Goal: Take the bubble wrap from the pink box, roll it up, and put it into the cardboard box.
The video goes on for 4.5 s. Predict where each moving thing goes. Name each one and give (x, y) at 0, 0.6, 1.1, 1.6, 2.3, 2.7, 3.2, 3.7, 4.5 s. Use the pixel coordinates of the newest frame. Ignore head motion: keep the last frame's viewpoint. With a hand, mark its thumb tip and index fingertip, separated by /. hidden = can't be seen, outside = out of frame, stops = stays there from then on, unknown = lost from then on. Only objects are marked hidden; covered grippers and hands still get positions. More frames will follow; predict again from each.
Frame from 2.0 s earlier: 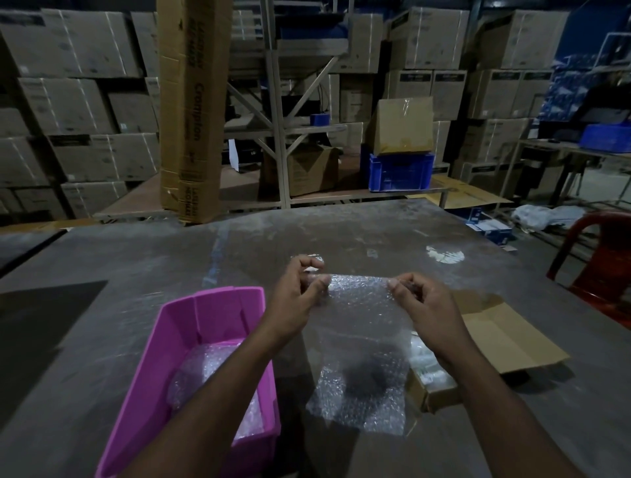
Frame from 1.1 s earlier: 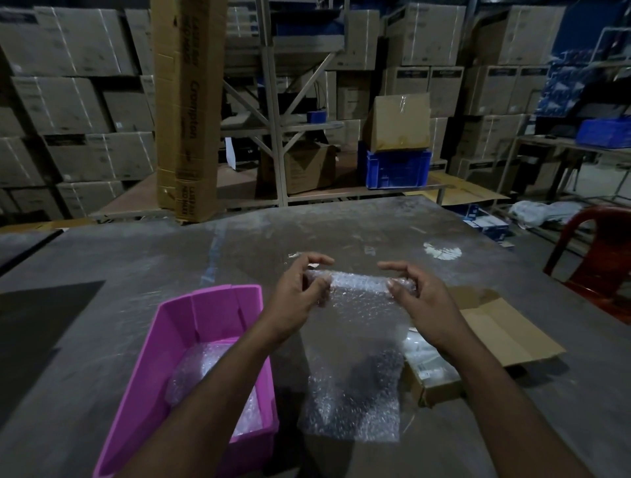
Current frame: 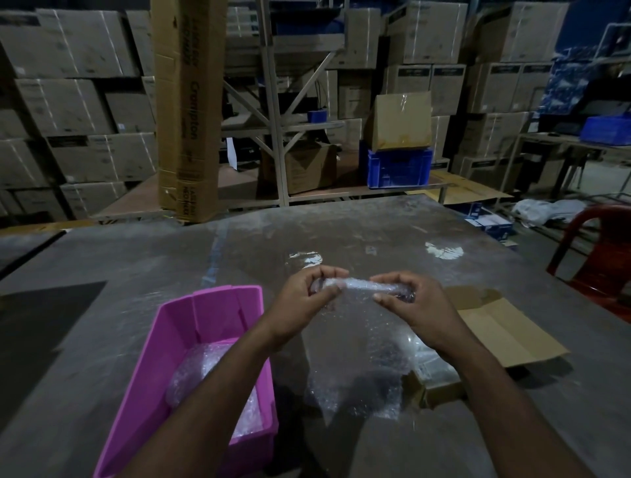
clear bubble wrap sheet: (357, 340) (356, 329) (358, 337) (359, 327) (361, 315) (352, 325) (351, 310) (347, 315) (362, 315)
left hand: (342, 286)/(347, 277) (332, 277)/(342, 264) (344, 297)/(341, 279) (329, 283)/(336, 269) (330, 277)/(329, 249) (345, 298)/(344, 272) (338, 282)/(328, 283) (339, 288)/(333, 281) (337, 283)/(331, 281)
right hand: (373, 296)/(372, 282) (391, 274)/(377, 270) (376, 292)/(374, 284) (383, 277)/(371, 275) (384, 278)/(372, 270) (373, 292)/(372, 284) (368, 290)/(366, 262) (378, 278)/(366, 262) (377, 285)/(372, 264)

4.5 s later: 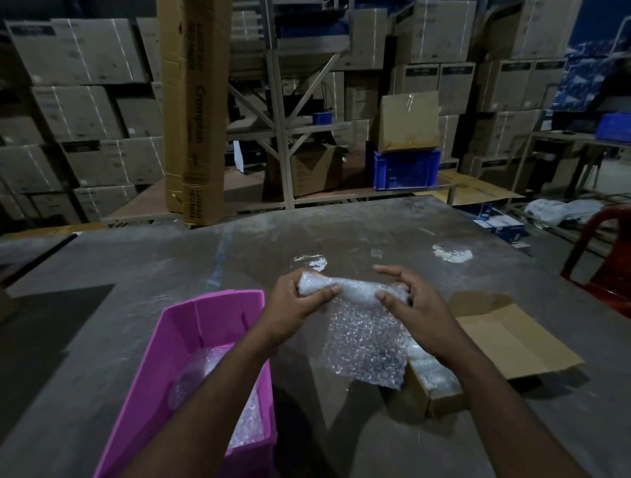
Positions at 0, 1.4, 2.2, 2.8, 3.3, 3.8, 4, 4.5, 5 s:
clear bubble wrap sheet: (363, 323) (358, 305) (375, 302) (435, 297) (453, 319) (458, 333) (460, 343) (460, 349) (454, 350)
left hand: (337, 290)/(331, 288) (342, 306)/(337, 278) (363, 292)/(353, 290) (421, 291)/(415, 279) (433, 305)/(423, 277) (436, 320)/(434, 317) (435, 326)/(432, 325) (442, 331)/(436, 328) (433, 328)/(432, 326)
right hand: (379, 292)/(374, 271) (381, 298)/(377, 306) (384, 325)/(381, 289) (455, 300)/(445, 307) (451, 320)/(466, 307) (473, 353)/(483, 343) (478, 365)/(475, 345) (473, 364)/(470, 355) (480, 372)/(469, 363)

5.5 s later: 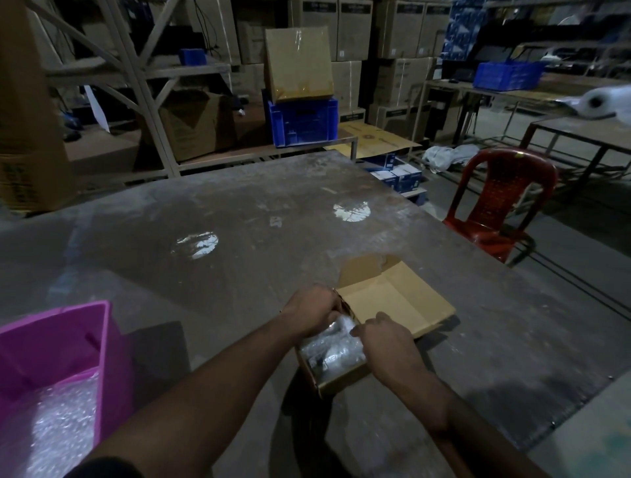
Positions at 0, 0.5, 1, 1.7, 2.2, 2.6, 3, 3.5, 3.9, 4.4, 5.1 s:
clear bubble wrap sheet: (346, 323) (347, 326) (345, 323) (337, 312) (337, 313) (339, 316) (342, 319) (347, 326) (348, 327) hidden hidden
left hand: (337, 310)/(341, 306) (328, 309)/(336, 309) (329, 310)/(340, 308) (329, 314)/(336, 308) (333, 324)/(346, 316) (320, 320)/(347, 313) (319, 318)/(345, 316) (320, 318)/(340, 309) (320, 316)/(343, 315) (268, 297)/(280, 287) outside
right hand: (371, 339)/(356, 332) (364, 344)/(362, 338) (364, 342)/(363, 337) (354, 327)/(346, 320) (352, 320)/(348, 311) (356, 322)/(354, 316) (359, 323)/(356, 317) (364, 342)/(363, 331) (371, 346)/(364, 337) (300, 320)/(291, 322) outside

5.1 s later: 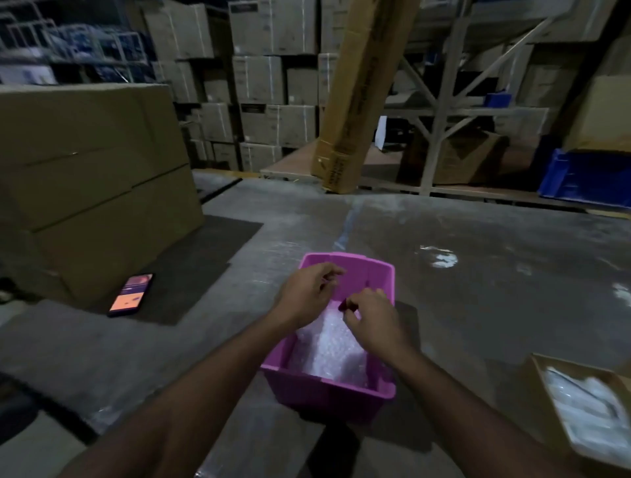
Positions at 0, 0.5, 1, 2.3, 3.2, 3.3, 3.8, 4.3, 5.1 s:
clear bubble wrap sheet: (330, 347) (330, 347) (325, 341) (452, 340) (555, 380) (564, 388) (566, 409) (584, 414) (597, 420)
left hand: (333, 280)/(342, 270) (311, 298)/(320, 287) (305, 299)/(316, 287) (419, 296)/(405, 291) (511, 333)/(510, 330) (513, 328)/(517, 330) (524, 352)/(537, 351) (541, 364)/(534, 366) (568, 388)/(560, 385)
right hand: (350, 310)/(340, 310) (334, 372)/(336, 339) (352, 334)/(348, 335) (500, 334)/(519, 338) (601, 379)/(603, 379) (614, 381)/(610, 385) (619, 406)/(608, 391) outside outside

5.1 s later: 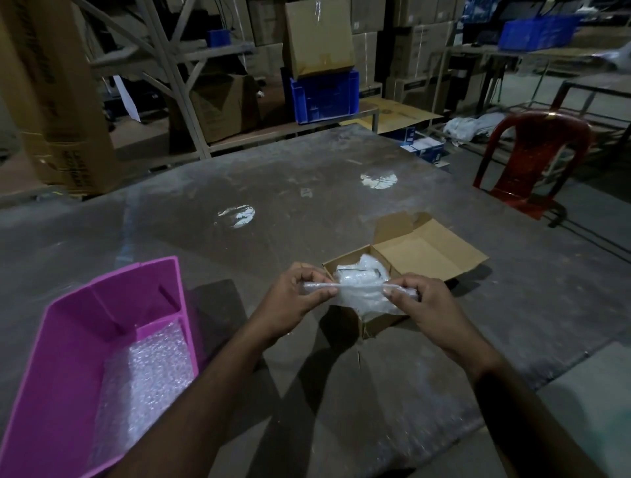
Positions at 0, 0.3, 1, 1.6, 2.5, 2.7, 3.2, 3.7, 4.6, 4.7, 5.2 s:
clear bubble wrap sheet: (361, 296) (362, 287) (379, 263) (365, 273) (350, 263) (349, 266) (351, 269) (347, 269) hidden hidden hidden
left hand: (334, 288)/(331, 288) (324, 276)/(333, 274) (365, 273)/(351, 271) (354, 264)/(362, 268) (340, 263)/(338, 260) (341, 261)/(339, 260) (335, 261)/(335, 259) (326, 262)/(334, 260) (312, 260)/(312, 253) (298, 253)/(297, 246) (132, 291)/(136, 273)
right hand: (386, 288)/(381, 289) (387, 287)/(379, 278) (393, 254)/(390, 256) (372, 281)/(377, 274) (360, 258)/(354, 259) (358, 259)/(355, 259) (373, 259)/(362, 261) (359, 259)/(353, 258) (362, 254)/(350, 253) (343, 249)/(330, 248) (169, 319)/(152, 325)

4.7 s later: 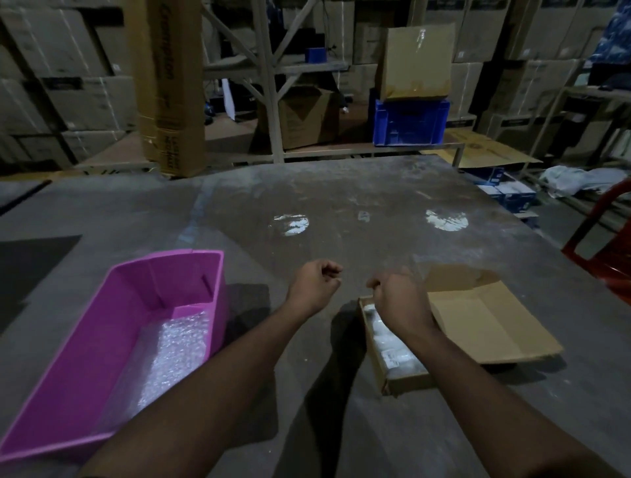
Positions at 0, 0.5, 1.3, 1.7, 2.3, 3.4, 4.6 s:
clear bubble wrap sheet: (163, 363) (163, 363) (151, 370) (141, 375) (205, 322) (316, 390) (373, 357)
left hand: (336, 280)/(338, 272) (174, 277)/(182, 261) (84, 323)/(82, 312) (126, 336)/(122, 302) (183, 307)/(177, 290) (341, 292)/(352, 301) (339, 298)/(338, 283)
right hand: (384, 289)/(371, 284) (196, 314)/(181, 315) (152, 386)/(160, 379) (156, 322)/(141, 338) (208, 269)/(196, 282) (331, 329)/(353, 279) (399, 312)/(406, 298)

